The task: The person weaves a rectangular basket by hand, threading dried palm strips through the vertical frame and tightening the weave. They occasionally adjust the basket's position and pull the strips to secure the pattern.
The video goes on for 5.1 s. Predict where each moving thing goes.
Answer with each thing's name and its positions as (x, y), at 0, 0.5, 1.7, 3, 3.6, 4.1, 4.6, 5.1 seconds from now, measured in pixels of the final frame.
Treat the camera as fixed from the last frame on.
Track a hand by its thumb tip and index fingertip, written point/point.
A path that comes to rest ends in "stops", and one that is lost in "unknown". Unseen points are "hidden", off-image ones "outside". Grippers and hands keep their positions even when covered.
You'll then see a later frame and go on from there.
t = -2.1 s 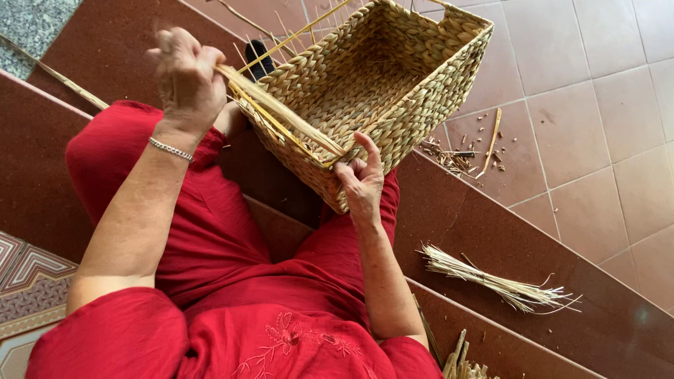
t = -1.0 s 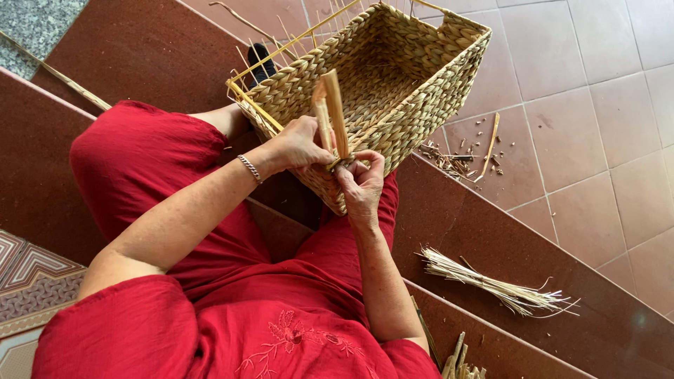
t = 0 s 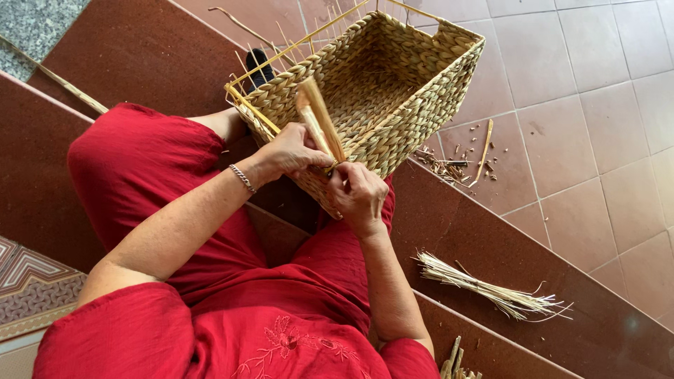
rectangular woven basket: (358, 104) (356, 103) (356, 106) (354, 103) (310, 110) stops
flat dried palm strip: (318, 116) (340, 199) (332, 230) (307, 142) (354, 154) (335, 106) (349, 97) (397, 103)
left hand: (331, 158)/(330, 152) (331, 162)/(331, 154) (332, 174)/(331, 162) (312, 148)/(309, 143) (378, 157)/(371, 165) (353, 113)/(362, 127) (339, 65)/(337, 39) (384, 86)/(381, 118)
right hand: (338, 171)/(339, 172) (363, 253)/(362, 254) (327, 224)/(338, 239) (322, 194)/(368, 163) (384, 187)/(391, 163) (402, 172)/(416, 148) (405, 170)/(408, 153) (401, 167)/(407, 153)

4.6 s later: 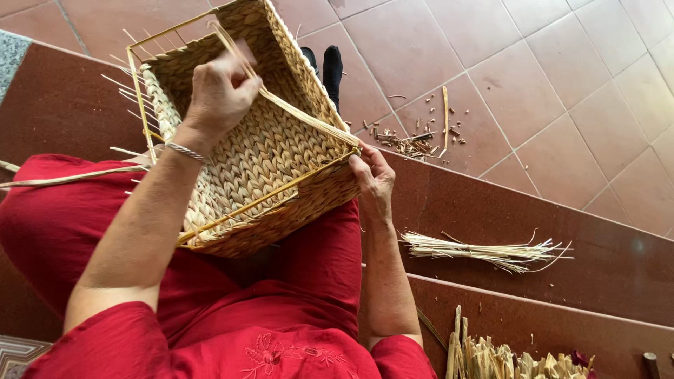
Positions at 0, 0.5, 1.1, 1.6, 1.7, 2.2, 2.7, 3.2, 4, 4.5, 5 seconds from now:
flat dried palm strip: (279, 103) (320, 96) (337, 112) (334, 106) (334, 107) (339, 110) (357, 170) (355, 226) (356, 214) (311, 120) (331, 138)
left hand: (259, 76)/(247, 52) (299, 84)/(312, 115) (348, 152)/(352, 141) (349, 149)/(351, 142) (348, 150)/(350, 144) (354, 151)/(354, 144) (348, 158)/(338, 116) (348, 158)/(353, 149) (348, 163)/(348, 155) (335, 135)/(339, 140) (342, 160)/(346, 156)
right hand: (355, 158)/(356, 141) (352, 157)/(355, 142) (352, 162)/(363, 159) (349, 163)/(356, 156) (349, 164)/(356, 156) (358, 155)/(360, 154) (370, 214)/(375, 221) (359, 290)/(362, 291) (355, 207)/(356, 221) (364, 171)/(372, 152) (349, 166)/(360, 142)

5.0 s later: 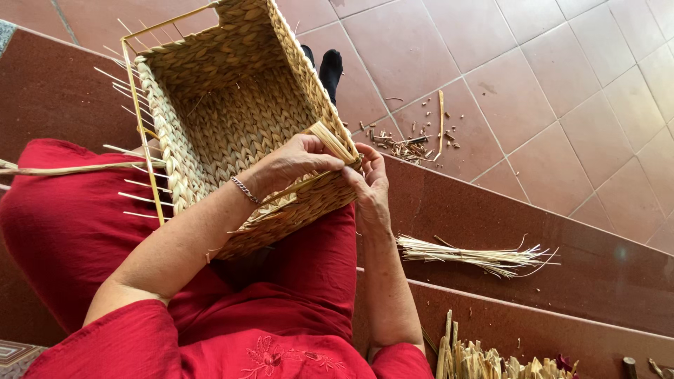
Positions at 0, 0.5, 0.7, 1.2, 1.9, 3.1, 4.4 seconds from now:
flat dried palm strip: (329, 140) (313, 142) (321, 138) (309, 85) (309, 110) (333, 136) (337, 140)
left hand: (339, 163)/(343, 159) (334, 173)/(341, 162) (330, 166)/(331, 160) (310, 97)/(311, 94) (280, 71)/(277, 81) (340, 163)/(347, 145) (341, 162)/(341, 156)
right hand: (346, 169)/(358, 145) (341, 171)/(356, 147) (339, 170)/(355, 147) (339, 173)/(354, 149) (347, 171)/(356, 152) (344, 175)/(350, 170) (350, 179)/(354, 182)

